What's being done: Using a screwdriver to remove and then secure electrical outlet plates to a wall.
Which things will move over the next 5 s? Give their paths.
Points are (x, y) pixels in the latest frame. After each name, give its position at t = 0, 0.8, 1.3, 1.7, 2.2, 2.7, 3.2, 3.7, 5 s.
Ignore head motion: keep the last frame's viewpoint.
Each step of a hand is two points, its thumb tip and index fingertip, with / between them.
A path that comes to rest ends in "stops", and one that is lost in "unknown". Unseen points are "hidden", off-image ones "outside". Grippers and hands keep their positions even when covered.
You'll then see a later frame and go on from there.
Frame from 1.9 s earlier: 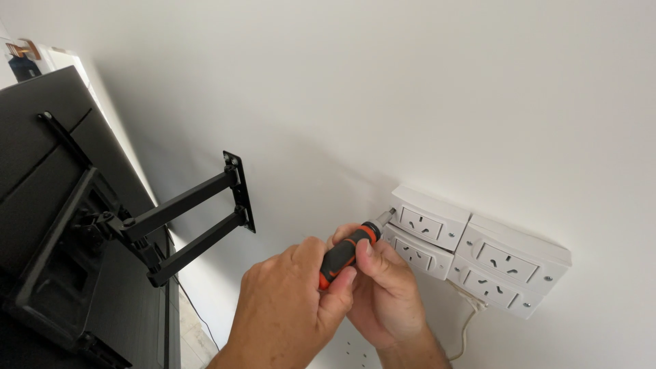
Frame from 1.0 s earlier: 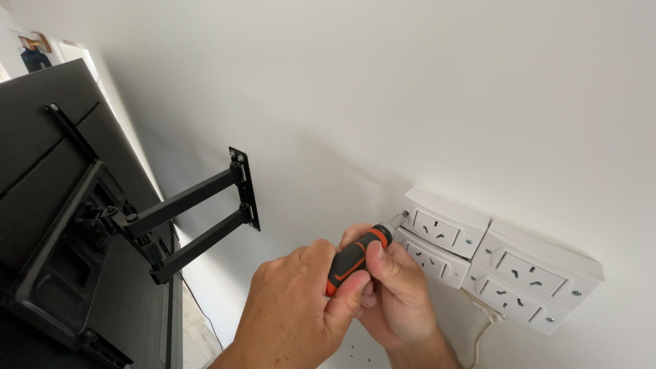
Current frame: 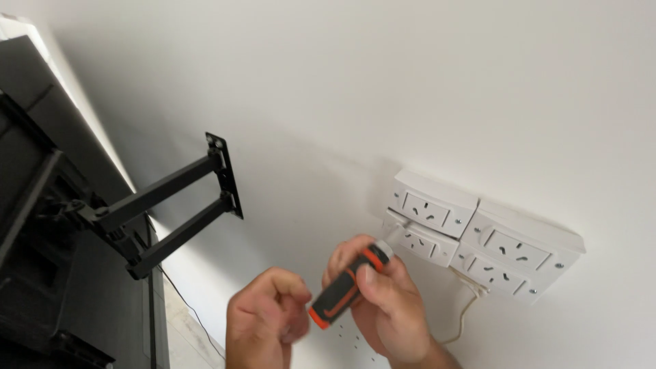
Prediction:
black and orange screwdriver: (354, 282) (386, 361) (391, 366) (417, 341) outside outside outside (480, 353) (477, 335)
left hand: (264, 309)/(305, 297) (319, 318)/(379, 316) (348, 319)/(397, 334) (370, 326)/(396, 342) (406, 299)/(389, 283) (448, 266)/(389, 206) (432, 252)/(392, 204) (426, 247)/(389, 205) (395, 234)/(382, 211)
right hand: (363, 269)/(343, 274) outside/(365, 364) outside/(369, 358) (408, 350)/(426, 358) (434, 363)/(432, 352) (470, 367)/(473, 355) (461, 355)/(463, 351) (452, 298)/(456, 305) (447, 290)/(453, 294)

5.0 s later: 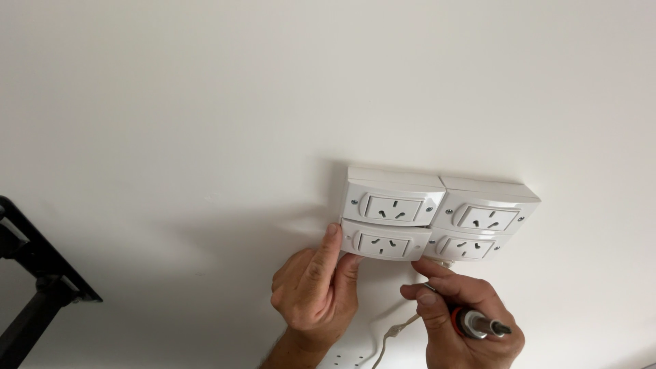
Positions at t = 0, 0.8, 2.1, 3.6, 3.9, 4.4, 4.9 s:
black and orange screwdriver: (473, 323) (482, 319) (487, 319) (429, 300) (425, 296) stops
small metal screw: (430, 288) (435, 285) (436, 280) (410, 245) (411, 246) hidden hidden
left hand: (354, 251)/(332, 232) (346, 252)/(328, 232) (365, 247)/(333, 226) (361, 252)/(330, 227) (363, 252)/(330, 226) (364, 253)/(333, 227) (370, 247)/(395, 251)
right hand: (422, 287)/(431, 288) (431, 284)/(437, 290) (428, 285)/(440, 279) (418, 244)/(418, 245) (436, 244)/(415, 249) (457, 268)/(416, 261) (465, 245)/(425, 255)

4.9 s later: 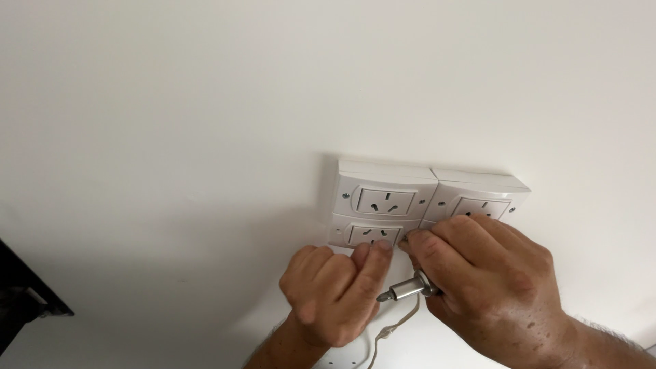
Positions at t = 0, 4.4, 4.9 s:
left hand: (360, 241)/(386, 244) (409, 242)/(409, 240) (408, 240)/(407, 242)
right hand: (456, 235)/(416, 247) (418, 336)/(427, 313) (433, 327)/(438, 299)

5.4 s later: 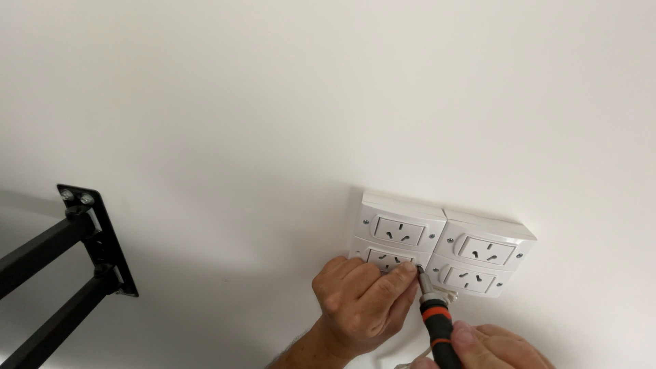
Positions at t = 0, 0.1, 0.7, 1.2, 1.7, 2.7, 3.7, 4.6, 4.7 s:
black and orange screwdriver: (438, 323) (441, 323) (438, 326) (435, 326) (429, 317) (437, 320) (553, 339) (525, 296) (534, 300)
white outlet cover plate: (390, 257) (390, 257) (390, 258) (388, 259) (389, 260) (394, 256) (400, 258) (403, 263) (403, 263)
left hand: (415, 268)/(410, 268) (415, 268)/(410, 269) (417, 276)/(410, 268) (418, 276)/(410, 267) (416, 276)/(411, 268) (423, 277)/(417, 265) (435, 278)/(424, 263) (406, 303)/(399, 285) (412, 311)/(406, 293)
right hand: (437, 363)/(457, 329) (425, 356)/(459, 329) (434, 360)/(437, 349) (427, 345)/(449, 338) (408, 360)/(430, 331) (462, 331)/(469, 325) (461, 331)/(541, 283) (507, 281)/(525, 232) (496, 292)/(530, 234)

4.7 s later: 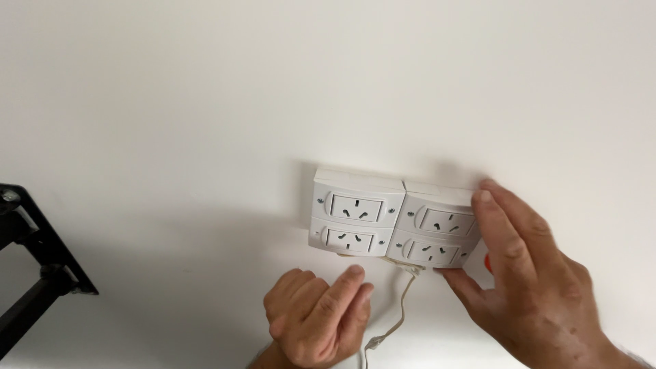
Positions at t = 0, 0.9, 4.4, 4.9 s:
small metal screw: hidden (317, 362) (308, 230) (306, 233)
left hand: (364, 286)/(357, 269) (246, 350)/(312, 316) (290, 230)/(299, 226) (286, 230)/(306, 228)
right hand: (454, 258)/(483, 197) (326, 366)/(321, 359) unknown

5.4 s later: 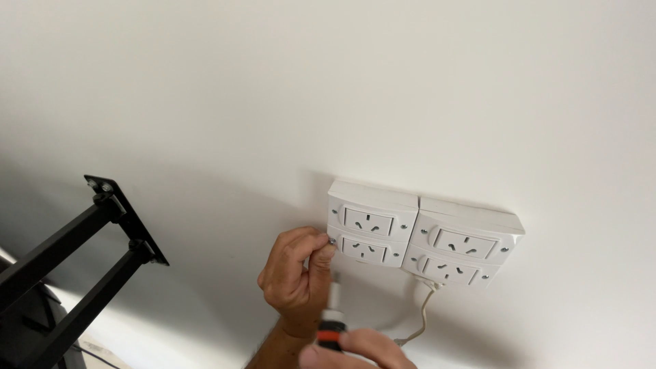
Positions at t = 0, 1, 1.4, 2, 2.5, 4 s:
black and orange screwdriver: hidden (319, 295) (317, 294) (318, 296) (318, 303) (293, 320)
left hand: (321, 239)/(325, 240) (318, 241)/(325, 241) (313, 242)/(324, 242) (313, 243)/(324, 244) (310, 259)/(319, 257) (310, 364)/(275, 307)

